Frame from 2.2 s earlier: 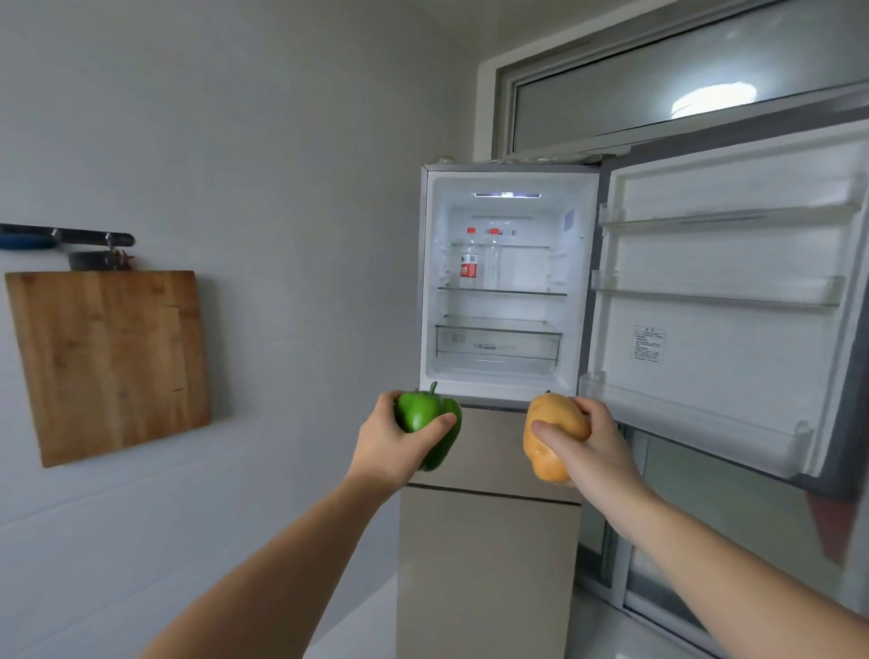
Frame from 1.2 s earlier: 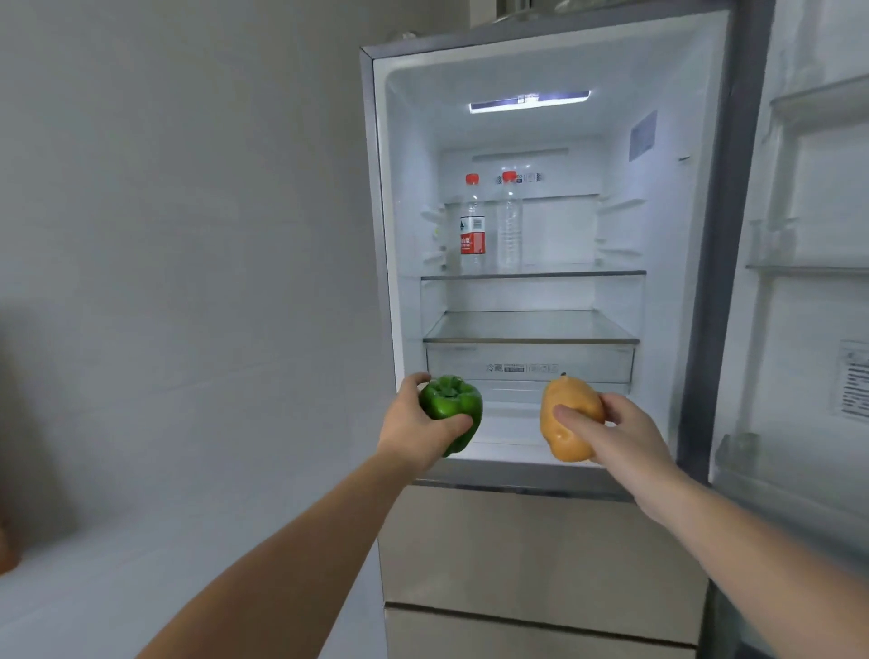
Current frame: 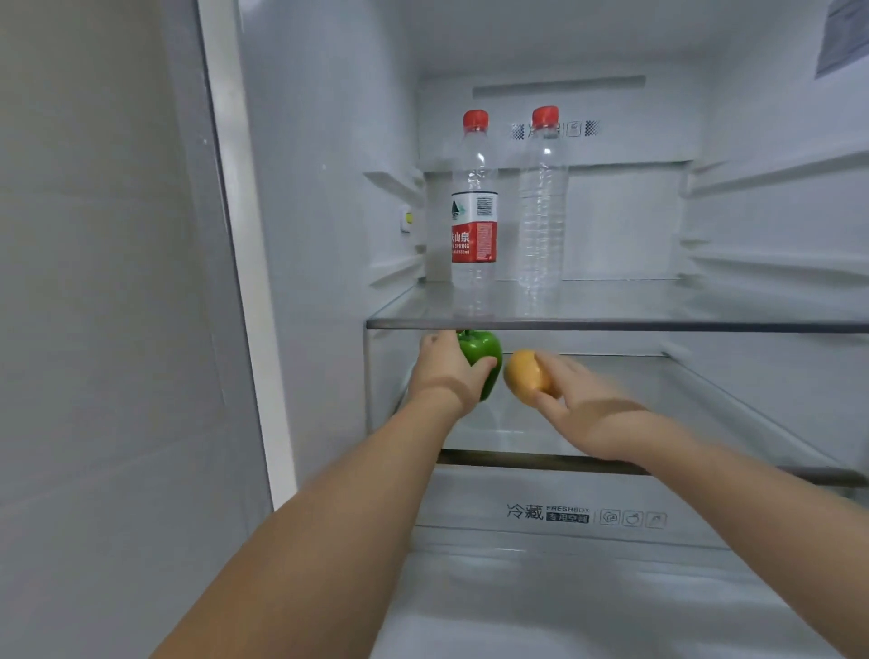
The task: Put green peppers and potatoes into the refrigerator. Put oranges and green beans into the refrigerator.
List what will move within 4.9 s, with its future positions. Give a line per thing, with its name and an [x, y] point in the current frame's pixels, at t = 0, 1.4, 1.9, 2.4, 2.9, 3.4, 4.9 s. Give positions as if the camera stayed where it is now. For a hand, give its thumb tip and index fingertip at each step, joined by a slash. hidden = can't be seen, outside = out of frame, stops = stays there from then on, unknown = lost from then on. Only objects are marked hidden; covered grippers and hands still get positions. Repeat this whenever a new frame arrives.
green bell pepper: [478, 361] [445, 357] [445, 357] hidden hidden hidden hidden
yellow potato: [528, 376] [496, 370] [496, 370] hidden hidden hidden hidden
left hand: [492, 354]/[460, 331] [514, 434]/[497, 380] outside unknown
right hand: [532, 394]/[531, 350] [576, 436]/[584, 382] unknown

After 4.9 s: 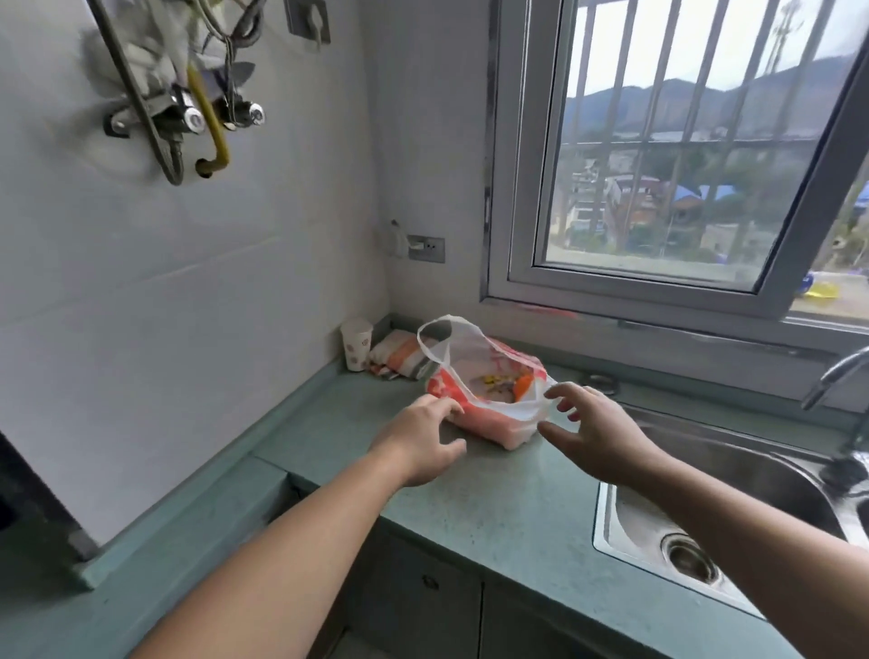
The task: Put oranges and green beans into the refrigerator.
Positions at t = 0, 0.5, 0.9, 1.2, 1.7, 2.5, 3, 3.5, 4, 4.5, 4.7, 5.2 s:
orange: hidden hidden hidden hidden hidden [451, 398] [463, 400] [458, 408] [457, 408] [466, 390] [483, 360] [591, 379]
long green bean: hidden hidden hidden hidden [456, 387] [456, 387] [465, 390] [474, 393] [483, 396] [485, 340] [511, 322] [617, 311]
left hand: [465, 436]/[463, 408] [480, 380]/[478, 365] [478, 362]/[479, 348] [478, 374]/[492, 372] [448, 390]/[460, 380] [444, 405]/[455, 379] [457, 414]/[468, 382] [460, 421]/[460, 406] [457, 420]/[463, 391] [471, 401]/[473, 385] [494, 375]/[497, 345] [620, 380]/[634, 365]
right hand: [536, 423]/[541, 396] [524, 368]/[526, 356] [509, 350]/[513, 342] [503, 359]/[504, 353] [489, 387]/[480, 386] [479, 418]/[489, 427] [512, 399]/[512, 403] [507, 413]/[499, 417] [497, 405]/[497, 408] [505, 337]/[503, 340] [538, 306]/[524, 314] [651, 273]/[623, 304]

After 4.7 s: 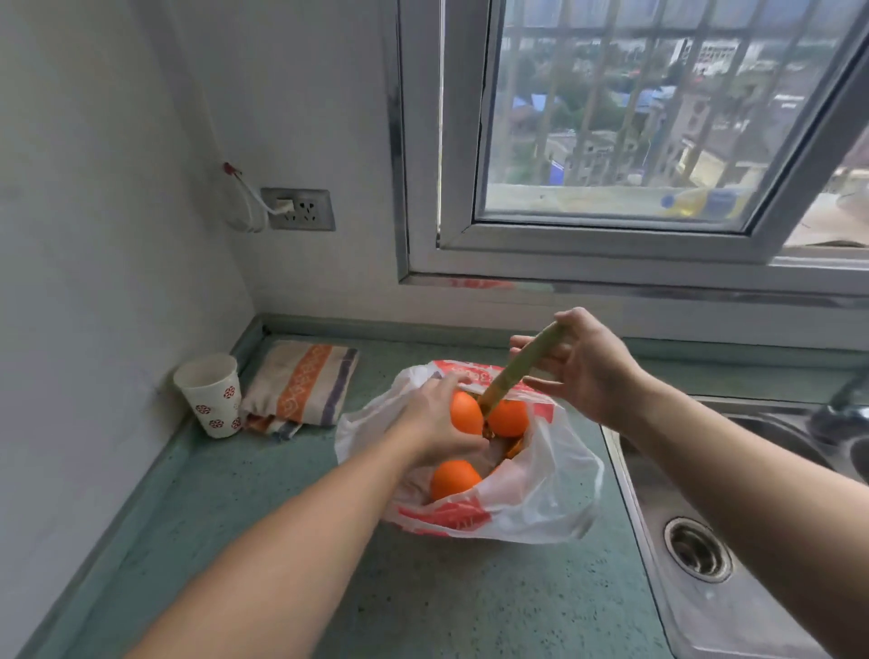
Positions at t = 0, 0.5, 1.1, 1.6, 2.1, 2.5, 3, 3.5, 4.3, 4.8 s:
orange: [462, 414] [782, 519] outside hidden hidden hidden hidden hidden hidden hidden
long green bean: [521, 364] outside hidden hidden hidden hidden hidden hidden hidden hidden
left hand: [490, 445]/[475, 381] outside/[829, 463] unknown
right hand: [550, 319]/[531, 337] outside/[859, 366] unknown

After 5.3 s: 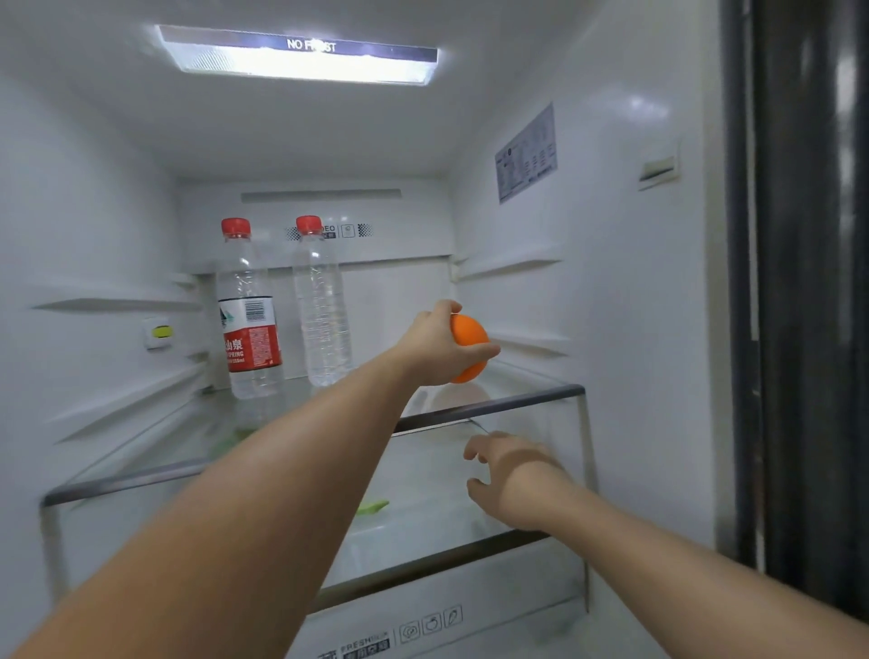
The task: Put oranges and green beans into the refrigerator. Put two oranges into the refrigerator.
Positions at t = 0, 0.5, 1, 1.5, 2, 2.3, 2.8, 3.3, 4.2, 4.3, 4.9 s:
orange: [462, 348] [480, 340] [480, 340] [480, 340] [480, 340] hidden hidden hidden hidden hidden hidden
left hand: [498, 343]/[457, 304] [451, 358]/[423, 305] [427, 606]/[427, 503] outside unknown
right hand: [463, 478]/[462, 449] [455, 501]/[453, 466] [505, 623]/[507, 545] unknown

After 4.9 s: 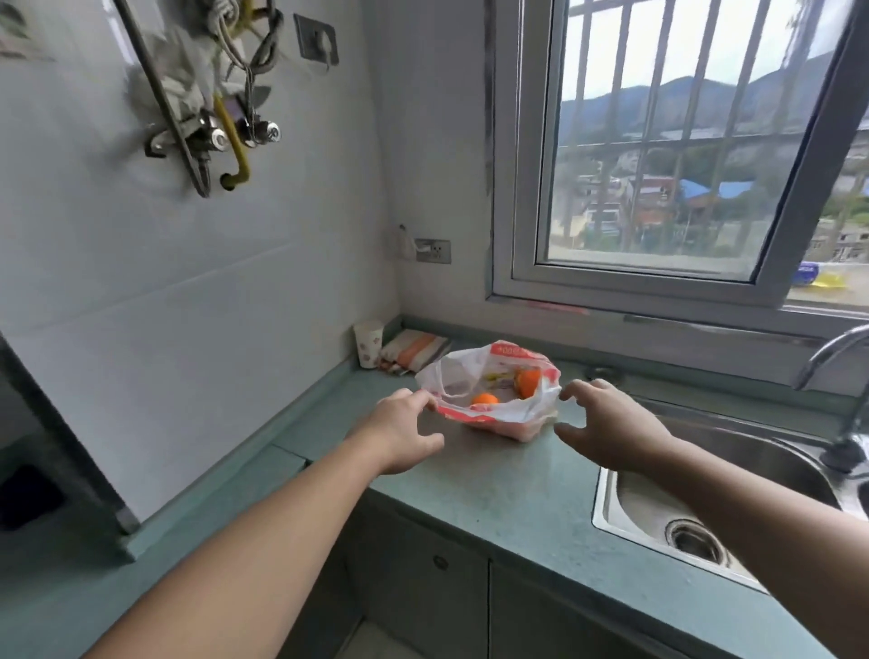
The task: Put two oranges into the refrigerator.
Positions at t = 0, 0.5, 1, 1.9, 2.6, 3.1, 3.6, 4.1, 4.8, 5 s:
orange: [485, 402] [485, 402] [489, 402] [497, 413] [490, 418] [485, 398] [568, 321] outside hidden hidden
orange: hidden hidden hidden [507, 416] [515, 429] [536, 403] [735, 350] outside hidden hidden
left hand: [445, 434]/[438, 405] [484, 391]/[473, 378] [492, 397]/[493, 391] [501, 423]/[506, 402] [497, 431]/[500, 405] [495, 415]/[496, 383] [585, 350]/[589, 307] outside unknown
right hand: [550, 423]/[555, 394] [533, 369]/[538, 358] [504, 377]/[508, 378] [499, 399]/[513, 409] [499, 427]/[509, 412] [526, 420]/[534, 380] [706, 376]/[741, 327] outside unknown

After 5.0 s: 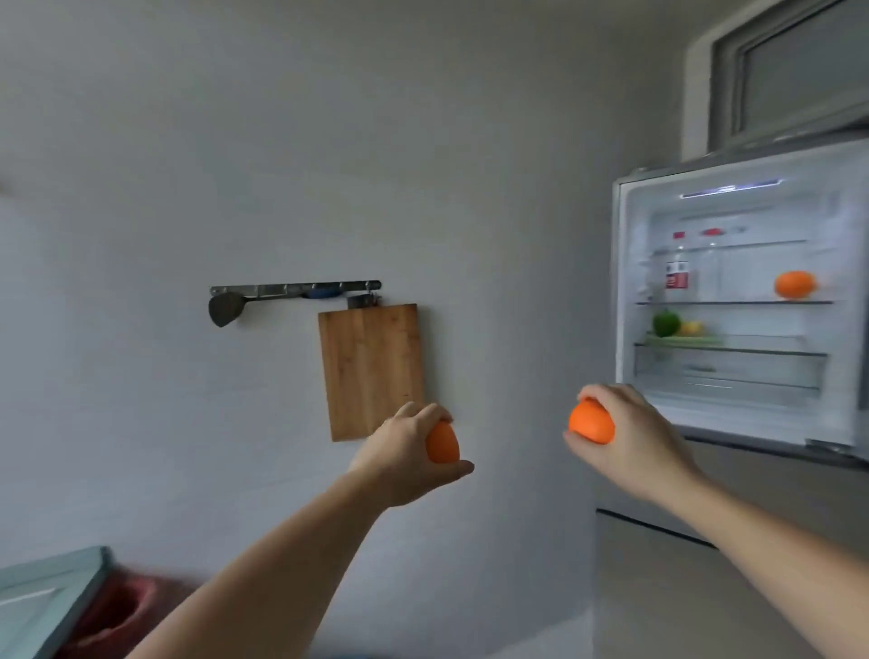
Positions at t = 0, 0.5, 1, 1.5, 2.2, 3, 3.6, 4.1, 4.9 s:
orange: [439, 443] [539, 399] [615, 369] [662, 344] [674, 299] [723, 289] [726, 286] stops
orange: [592, 423] [668, 383] [734, 354] [756, 344] [730, 308] [763, 289] [754, 289] [758, 289] [765, 288]
left hand: [476, 462]/[452, 413] [563, 395]/[554, 378] [635, 361]/[630, 350] [679, 335]/[670, 330] [689, 301]/[684, 287] [742, 283]/[730, 278] [729, 289]/[727, 271] [724, 291]/[739, 274] [724, 289]/[730, 277]
right hand: [565, 437]/[578, 407] [636, 381]/[657, 368] [705, 353]/[723, 340] [733, 342]/[745, 335] [718, 305]/[726, 303] [755, 286]/[764, 282] [751, 288]/[759, 279] [758, 291]/[764, 277] [770, 291]/[773, 278]

